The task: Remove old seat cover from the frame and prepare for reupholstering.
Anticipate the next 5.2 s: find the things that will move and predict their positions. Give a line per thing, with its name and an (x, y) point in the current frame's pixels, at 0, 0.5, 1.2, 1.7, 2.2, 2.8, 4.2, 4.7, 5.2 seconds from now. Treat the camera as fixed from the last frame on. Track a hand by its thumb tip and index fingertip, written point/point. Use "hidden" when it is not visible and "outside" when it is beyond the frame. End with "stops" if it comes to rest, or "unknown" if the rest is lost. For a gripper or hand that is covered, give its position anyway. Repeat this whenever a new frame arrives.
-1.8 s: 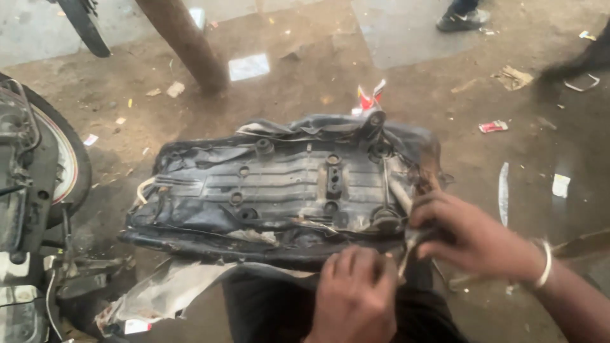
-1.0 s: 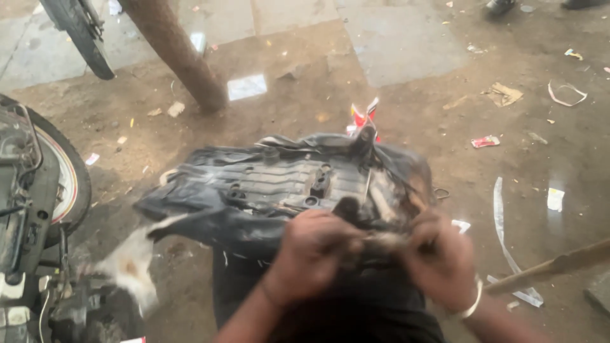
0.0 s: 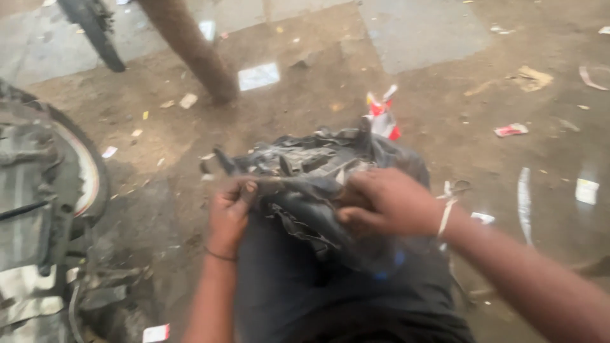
black motorcycle seat with ribbed plastic base: (319, 167) (300, 177) (295, 201) (308, 186) (324, 189) (329, 180) (304, 201) (286, 194) (303, 186)
worn blue and gray seat cover: (310, 208) (312, 230) (361, 240) (354, 266) (357, 274) (350, 262) (321, 280) (273, 278) (270, 260)
left hand: (258, 185)/(265, 182) (256, 194)/(259, 190) (329, 272)/(305, 245) (323, 258)/(336, 234) (326, 268)/(339, 263) (284, 225)/(305, 211) (345, 341)/(331, 319) (376, 280)/(341, 237) (339, 256)/(323, 230)
right hand: (351, 207)/(358, 193) (337, 225)/(354, 216) (317, 308)/(316, 288) (361, 267)/(345, 230) (379, 293)/(374, 286) (392, 293)/(370, 251) (371, 242)/(334, 208) (334, 225)/(326, 213) (339, 227)/(330, 220)

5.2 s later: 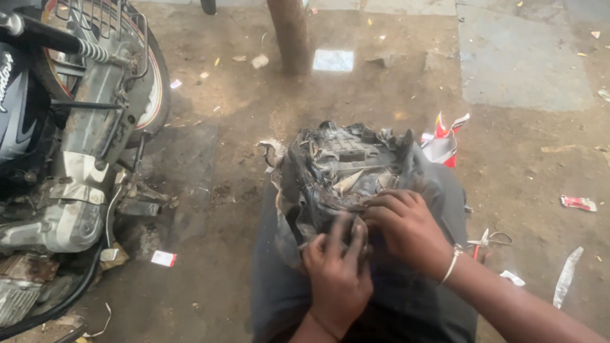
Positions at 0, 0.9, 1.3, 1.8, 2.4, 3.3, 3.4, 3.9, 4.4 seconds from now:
black motorcycle seat with ribbed plastic base: (353, 176) (351, 192) (350, 194) (339, 190) (322, 183) (321, 178) (328, 169) (349, 162) (350, 135)
worn blue and gray seat cover: (300, 233) (265, 225) (266, 241) (311, 292) (283, 295) (337, 281) (341, 287) (353, 240) (366, 196)
left hand: (366, 252)/(359, 224) (325, 324)/(326, 316) (327, 323)/(325, 313) outside/(293, 342) outside (274, 195)/(277, 203) (278, 174)/(280, 179) (324, 150)/(309, 136) (330, 150)/(286, 123)
right hand: (374, 226)/(368, 216) (343, 306)/(333, 281) (352, 307)/(346, 296) outside/(349, 327) (339, 276)/(325, 255) (432, 321)/(440, 317) (447, 334)/(450, 329) (422, 283)/(428, 270) (381, 204)/(385, 208)

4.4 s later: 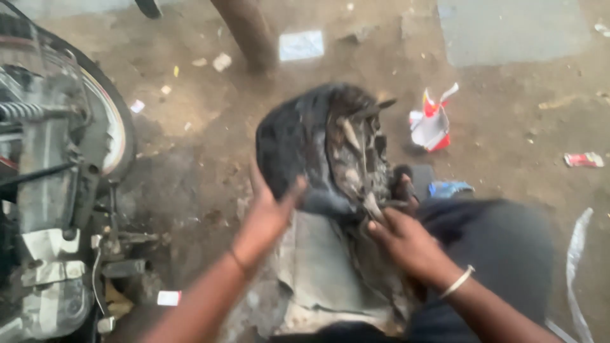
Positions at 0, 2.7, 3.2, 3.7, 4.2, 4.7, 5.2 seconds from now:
black motorcycle seat with ribbed plastic base: (324, 152) (294, 126) (297, 132) (303, 125) (304, 123) (316, 127) (303, 141)
worn blue and gray seat cover: (338, 272) (545, 70) (495, 89) (456, 104) stops
small torn gray cover scrap: hidden hidden hidden hidden (353, 176) (331, 173) hidden
left hand: (303, 176)/(250, 147) (231, 107)/(220, 95) (230, 119)/(220, 110) (247, 115)/(229, 102) (250, 117)/(231, 106) (273, 128)/(248, 115) (249, 145)/(230, 136)
right hand: (368, 228)/(373, 229) (581, 273)/(605, 251) unknown

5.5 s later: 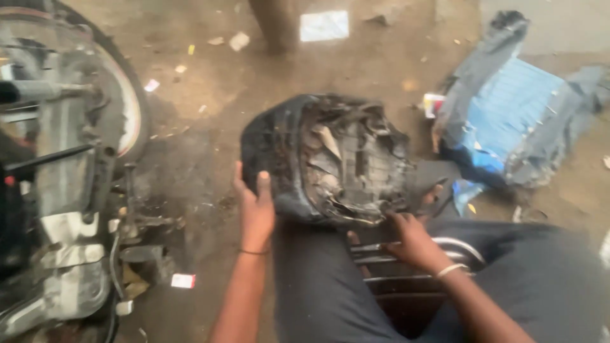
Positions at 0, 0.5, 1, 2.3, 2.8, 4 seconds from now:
black motorcycle seat with ribbed plastic base: (324, 160) (321, 157) (333, 162) (351, 163) (349, 150) (343, 189)
left hand: (266, 176)/(240, 164) (259, 176)/(235, 169) (268, 168)/(242, 151) (285, 160)/(262, 137) (294, 163)/(265, 145) (279, 189)/(279, 185)
right hand: (386, 242)/(389, 207) (390, 217)/(390, 201) (388, 229)/(382, 224) outside (388, 235)/(400, 193) (422, 223)/(401, 198)

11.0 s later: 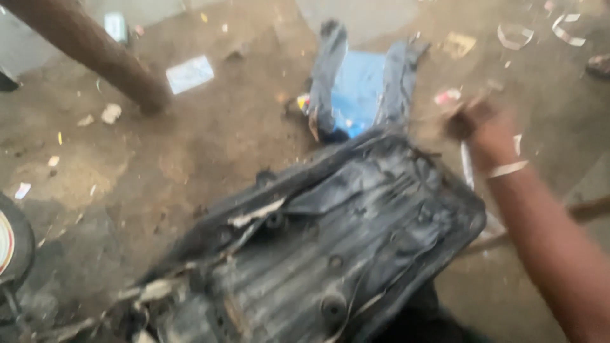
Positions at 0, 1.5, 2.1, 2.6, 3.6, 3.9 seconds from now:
black motorcycle seat with ribbed plastic base: hidden (302, 259) (295, 259) (296, 253) (287, 258) (274, 261)
right hand: (460, 107)/(452, 106) outside/(331, 320) outside (374, 322)/(358, 291) (351, 328)/(336, 305) (374, 317)/(353, 303)

